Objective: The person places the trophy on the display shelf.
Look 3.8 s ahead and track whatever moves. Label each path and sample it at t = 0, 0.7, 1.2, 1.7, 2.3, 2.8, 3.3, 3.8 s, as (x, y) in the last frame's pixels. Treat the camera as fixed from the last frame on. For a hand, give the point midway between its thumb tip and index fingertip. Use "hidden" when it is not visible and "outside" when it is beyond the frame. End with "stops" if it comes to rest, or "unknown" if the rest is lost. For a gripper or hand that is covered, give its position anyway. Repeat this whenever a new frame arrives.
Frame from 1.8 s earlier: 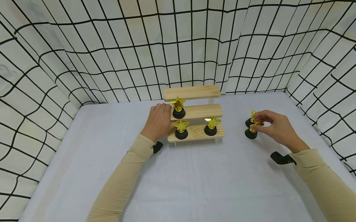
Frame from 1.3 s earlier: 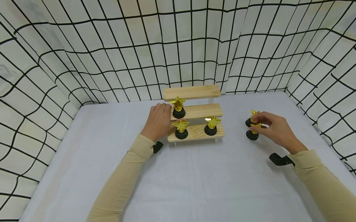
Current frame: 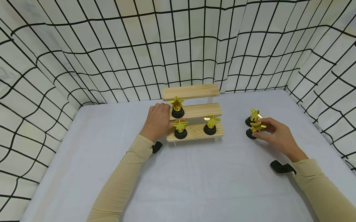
gold star trophy with black base: (254, 130) (254, 130) (254, 130) (254, 130) (253, 130) (254, 128) (253, 123) (250, 117)
right hand: (247, 129) (246, 130) (245, 131) (245, 131) (245, 132) (245, 130) (245, 125) (241, 120)

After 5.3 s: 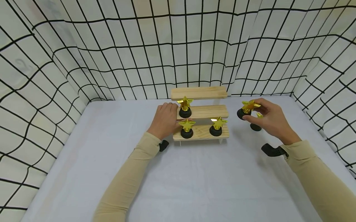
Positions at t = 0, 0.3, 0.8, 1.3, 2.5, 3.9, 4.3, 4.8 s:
gold star trophy with black base: (246, 110) (244, 108) (241, 107) (237, 106) (226, 103) (218, 106) stops
right hand: (237, 112) (235, 111) (232, 109) (229, 107) (218, 104) (211, 107) (210, 107) (213, 107)

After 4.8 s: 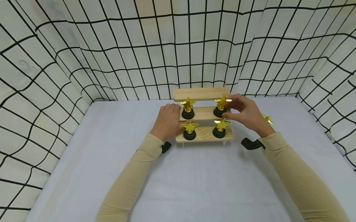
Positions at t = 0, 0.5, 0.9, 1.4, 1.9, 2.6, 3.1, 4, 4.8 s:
right hand: (216, 108) (225, 107) (234, 107) (247, 105) (258, 107) (261, 113) (259, 117) (258, 120) (255, 121)

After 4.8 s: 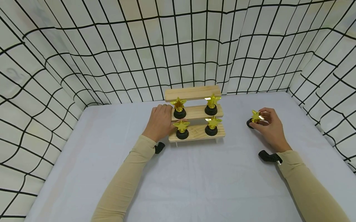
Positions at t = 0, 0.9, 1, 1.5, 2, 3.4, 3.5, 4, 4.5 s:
gold star trophy with black base: (254, 120) (254, 119) (254, 119) (254, 119) (255, 117) (253, 113) (253, 112) (248, 105) (241, 99)
right hand: (247, 118) (246, 118) (246, 118) (246, 118) (247, 117) (245, 113) (245, 112) (241, 105) (235, 101)

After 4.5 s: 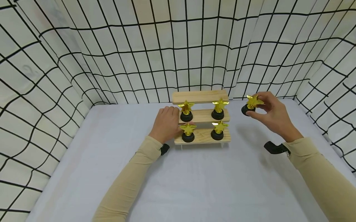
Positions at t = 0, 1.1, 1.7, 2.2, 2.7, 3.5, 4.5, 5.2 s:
gold star trophy with black base: (251, 105) (239, 91) (232, 88) (227, 88) (220, 88) (213, 87) (204, 88) (202, 88)
right hand: (242, 105) (231, 92) (225, 89) (220, 88) (214, 88) (206, 87) (197, 88) (196, 88)

